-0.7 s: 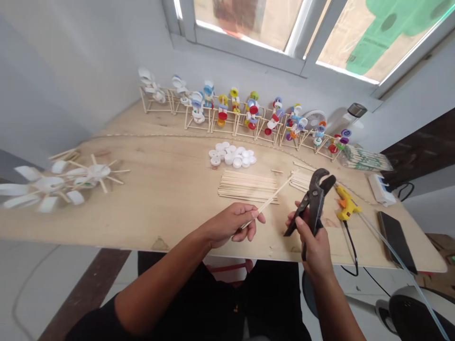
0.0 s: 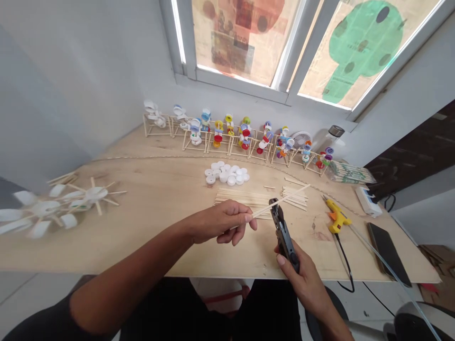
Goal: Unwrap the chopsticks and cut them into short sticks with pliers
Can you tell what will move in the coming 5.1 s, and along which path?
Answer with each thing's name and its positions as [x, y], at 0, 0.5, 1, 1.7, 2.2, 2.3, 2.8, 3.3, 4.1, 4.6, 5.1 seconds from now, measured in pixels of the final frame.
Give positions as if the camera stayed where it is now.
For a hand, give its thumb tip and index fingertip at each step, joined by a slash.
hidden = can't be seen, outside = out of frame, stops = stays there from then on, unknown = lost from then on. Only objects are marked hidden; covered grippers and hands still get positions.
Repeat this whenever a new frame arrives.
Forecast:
black cutting pliers: [283, 234] [280, 233] [279, 233] [275, 233] [275, 234] [275, 234] [272, 234] [269, 233] [269, 232] [267, 231] [302, 215]
wooden chopstick: [279, 202] [275, 210] [272, 211] [267, 212] [267, 213] [267, 213] [265, 214] [262, 212] [262, 208] [252, 211] [254, 223]
short wooden measuring stick: [260, 215] [260, 216] [259, 216] [256, 216] [255, 216] [255, 217] [254, 216] [251, 215] [250, 212] [250, 212] [252, 225]
left hand: [255, 220]/[255, 232] [261, 219]/[256, 231] [258, 218]/[254, 232] [257, 217]/[252, 230] [257, 218]/[252, 232] [257, 219]/[251, 232] [255, 220]/[250, 231] [251, 218]/[247, 230] [253, 214]/[248, 228] [249, 213]/[247, 225] [262, 221]/[258, 230]
right hand: [279, 256]/[276, 253] [276, 255]/[273, 254] [276, 254]/[270, 245] [272, 252]/[268, 242] [271, 253]/[267, 242] [271, 253]/[267, 243] [269, 252]/[265, 243] [266, 250]/[263, 248] [263, 249]/[265, 254] [263, 244]/[265, 252] [293, 232]/[293, 228]

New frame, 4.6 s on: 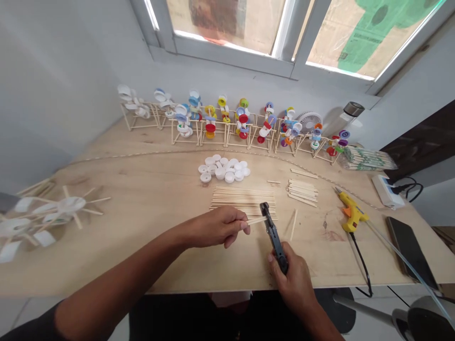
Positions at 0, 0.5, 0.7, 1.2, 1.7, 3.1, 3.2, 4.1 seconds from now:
black cutting pliers: [274, 237] [314, 218] [309, 213] [307, 215] [298, 218] [296, 218] [297, 220] [344, 251]
wooden chopstick: [255, 221] [255, 235] [263, 237] [273, 236] [274, 232] [272, 230] [273, 232] [295, 213]
short wooden measuring stick: [252, 223] [255, 238] [262, 239] [272, 238] [273, 237] [272, 235] [272, 237] [295, 217]
left hand: [250, 225]/[249, 238] [267, 235]/[262, 243] [276, 237]/[269, 244] [285, 240]/[284, 241] [284, 237]/[286, 233] [284, 235]/[284, 232] [284, 236]/[285, 232] [292, 219]/[290, 224]
right hand: [270, 254]/[272, 261] [304, 238]/[303, 232] [311, 233]/[313, 226] [296, 241]/[297, 230] [282, 245]/[284, 232] [279, 247]/[280, 234] [279, 246]/[280, 234] [324, 263]/[320, 249]

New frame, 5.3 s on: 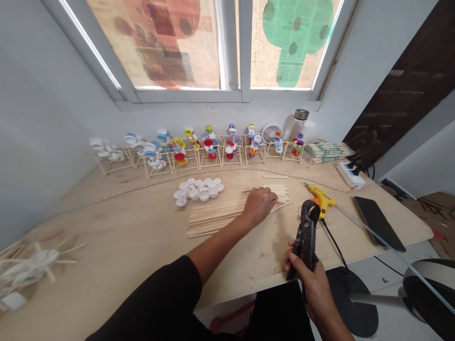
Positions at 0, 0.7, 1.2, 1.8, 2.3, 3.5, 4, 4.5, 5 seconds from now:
black cutting pliers: [306, 237] [305, 237] [307, 237] [306, 242] [297, 243] [269, 231] [269, 228] stops
short wooden measuring stick: [279, 207] [280, 206] [276, 221] [248, 245] [216, 272] [228, 284] [228, 282] [230, 279] [224, 285]
wooden chopstick: hidden hidden hidden [227, 231] [225, 261] [239, 262] stops
left hand: [276, 201]/[275, 203] [273, 204]/[272, 206] [266, 222]/[266, 225] [206, 238]/[209, 243] [215, 280]/[215, 285] [228, 293]/[233, 294] [229, 289]/[234, 290] [232, 284]/[236, 288] [228, 287]/[230, 292]
right hand: [290, 253]/[289, 246] [291, 253]/[289, 245] [291, 254]/[291, 246] [288, 258]/[290, 246] [278, 264]/[280, 248] [244, 247]/[253, 237] [244, 245]/[253, 235] stops

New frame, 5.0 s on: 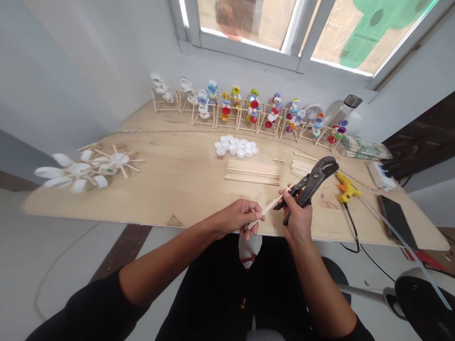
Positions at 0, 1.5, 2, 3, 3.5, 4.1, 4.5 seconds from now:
black cutting pliers: [311, 184] [286, 211] [283, 210] [278, 204] stops
short wooden measuring stick: [260, 216] [262, 195] [260, 195] [258, 187] [258, 188] hidden hidden
wooden chopstick: [275, 202] [275, 189] [277, 188] [274, 183] [277, 182] [283, 182] [282, 182]
left hand: [266, 217]/[264, 223] [265, 202]/[255, 206] [261, 200]/[252, 206] [255, 193]/[249, 198] [251, 189]/[252, 195] [263, 188]/[264, 188] [264, 187]/[265, 188]
right hand: [285, 191]/[290, 187] [281, 229]/[276, 221] [279, 227]/[276, 224] [273, 218]/[275, 224] [273, 220]/[277, 225] [273, 221]/[274, 223] [270, 222]/[269, 220]

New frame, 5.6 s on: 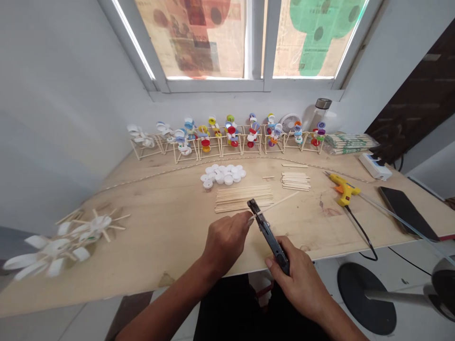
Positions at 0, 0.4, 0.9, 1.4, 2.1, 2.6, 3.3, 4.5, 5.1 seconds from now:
black cutting pliers: [269, 236] [267, 237] [264, 234] [265, 235] [265, 237] [266, 239] [264, 236] [262, 229] [259, 228]
wooden chopstick: [272, 207] [271, 207] [267, 206] [268, 206] [269, 210] [268, 210] [264, 210] [259, 204] [258, 203]
left hand: [250, 222]/[252, 221] [248, 224]/[251, 227] [246, 224]/[249, 217] [245, 223]/[251, 219] [244, 224]/[249, 219] [240, 226]/[247, 219] [237, 229]/[245, 219] [240, 218]/[244, 215] [238, 219]/[241, 217]
right hand: [270, 260]/[269, 250] [270, 258]/[270, 250] [266, 255]/[267, 250] [267, 255]/[268, 247] [268, 258]/[269, 245] [267, 257]/[267, 244] [264, 257]/[265, 243] [260, 247]/[265, 250] [260, 245]/[264, 246]

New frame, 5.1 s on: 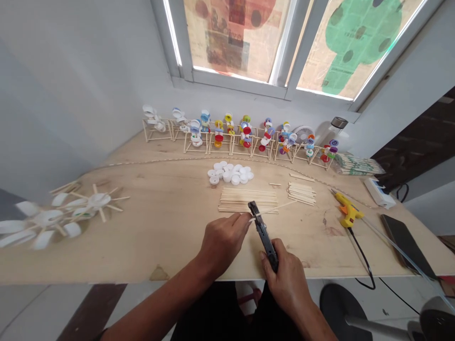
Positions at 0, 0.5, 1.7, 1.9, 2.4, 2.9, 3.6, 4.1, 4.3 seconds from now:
black cutting pliers: [264, 236] [260, 236] [249, 265] [250, 265] [247, 268] [265, 257] [272, 253] stops
short wooden measuring stick: hidden hidden [247, 237] [246, 237] [236, 219] [221, 209] [208, 235] [211, 243] [212, 245]
wooden chopstick: [270, 211] [263, 213] [254, 233] [253, 233] [245, 222] [227, 207] [214, 234] [217, 241] [216, 244]
left hand: [248, 224]/[250, 222] [241, 227]/[242, 226] [269, 224]/[266, 230] [269, 223]/[264, 230] [261, 212]/[254, 216] [230, 196]/[230, 197] [224, 220]/[223, 224] [220, 228]/[216, 233] [221, 231]/[219, 234]
right hand: [263, 254]/[266, 256] [265, 256]/[266, 254] [256, 292]/[263, 292] [256, 291]/[263, 292] [255, 294]/[260, 293] [265, 283]/[267, 282] [268, 279]/[270, 278] [271, 280]/[271, 281] [272, 278]/[272, 282]

